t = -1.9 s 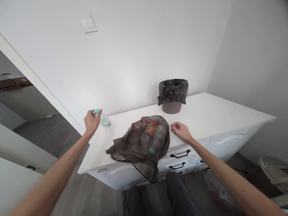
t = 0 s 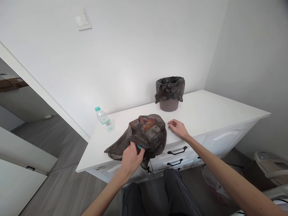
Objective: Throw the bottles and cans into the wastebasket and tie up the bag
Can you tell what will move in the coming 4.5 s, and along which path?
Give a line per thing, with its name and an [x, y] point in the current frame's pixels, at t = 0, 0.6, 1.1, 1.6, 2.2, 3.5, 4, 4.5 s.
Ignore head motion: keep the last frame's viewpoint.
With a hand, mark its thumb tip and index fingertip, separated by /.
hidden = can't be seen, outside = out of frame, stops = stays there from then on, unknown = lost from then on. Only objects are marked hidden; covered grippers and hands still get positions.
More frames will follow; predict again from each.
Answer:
loose black plastic bag: [142, 137] [141, 144] stops
clear bottle with teal cap: [148, 140] [117, 134] [88, 128] [96, 126] stops
orange soda can: hidden hidden hidden hidden hidden [122, 157] [93, 148] [99, 141]

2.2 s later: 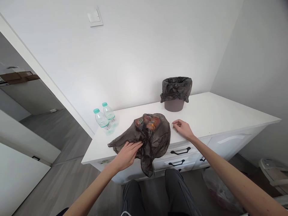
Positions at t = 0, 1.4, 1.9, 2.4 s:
orange soda can: hidden [126, 151] [99, 141] [104, 135]
left hand: [136, 152]/[143, 146] [125, 152]/[124, 146] [103, 137]/[94, 134] unknown

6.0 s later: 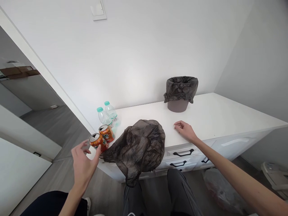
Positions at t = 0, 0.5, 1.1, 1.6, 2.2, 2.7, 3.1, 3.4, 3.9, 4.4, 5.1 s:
loose black plastic bag: [139, 147] [140, 150] [152, 138] [154, 138] [151, 138] [152, 132] [145, 128] [144, 128] [148, 136] [157, 148] [146, 143]
right hand: [176, 127]/[174, 126] [150, 132]/[149, 127] [174, 118]/[174, 120] [179, 129]/[178, 125] [178, 149]/[173, 131] [179, 134]/[179, 137] [172, 127]/[175, 132] [170, 134]/[172, 134] [174, 145]/[176, 137] [179, 161]/[176, 168] [136, 125]/[137, 129]

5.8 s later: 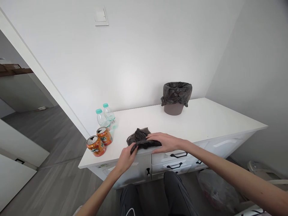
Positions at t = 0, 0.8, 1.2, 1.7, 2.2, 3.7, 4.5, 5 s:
loose black plastic bag: [142, 140] [145, 145] [143, 141] [156, 131] [187, 123] stops
left hand: [138, 148]/[140, 146] [145, 143]/[147, 137] [138, 143]/[140, 135] [132, 138]/[132, 132] [135, 141]/[133, 134] [133, 141]/[133, 134] [130, 141]/[132, 135] [130, 144]/[133, 136]
right hand: [152, 155]/[144, 142] [144, 139]/[141, 133] [146, 140]/[143, 133] [151, 138]/[148, 131] [184, 129]/[181, 120] [162, 138]/[159, 129] [167, 106]/[165, 96] [170, 96]/[173, 90]

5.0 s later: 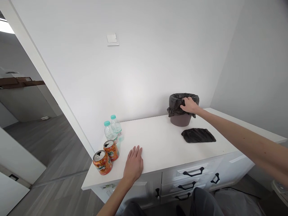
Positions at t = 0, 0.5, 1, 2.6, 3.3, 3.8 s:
clear bottle with teal cap: [117, 127] [117, 127] [117, 127] [158, 100] hidden hidden
small wastebasket with black liner: [183, 109] [177, 113] [166, 129] [185, 126] [167, 124] [168, 125]
left hand: [140, 158]/[143, 149] [140, 158]/[143, 149] [139, 157]/[144, 149] [167, 83]/[166, 76] [165, 115]/[160, 109] [159, 123]/[147, 112]
right hand: [180, 106]/[182, 100] [180, 108]/[179, 102] [172, 125]/[165, 117] [186, 143]/[184, 142] stops

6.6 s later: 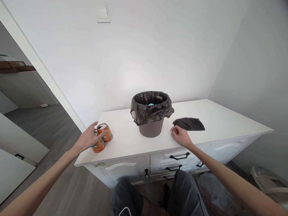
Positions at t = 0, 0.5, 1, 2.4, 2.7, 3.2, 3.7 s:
orange soda can: [105, 132] [105, 132] [105, 132] [124, 93] [146, 98] [147, 103] [147, 103]

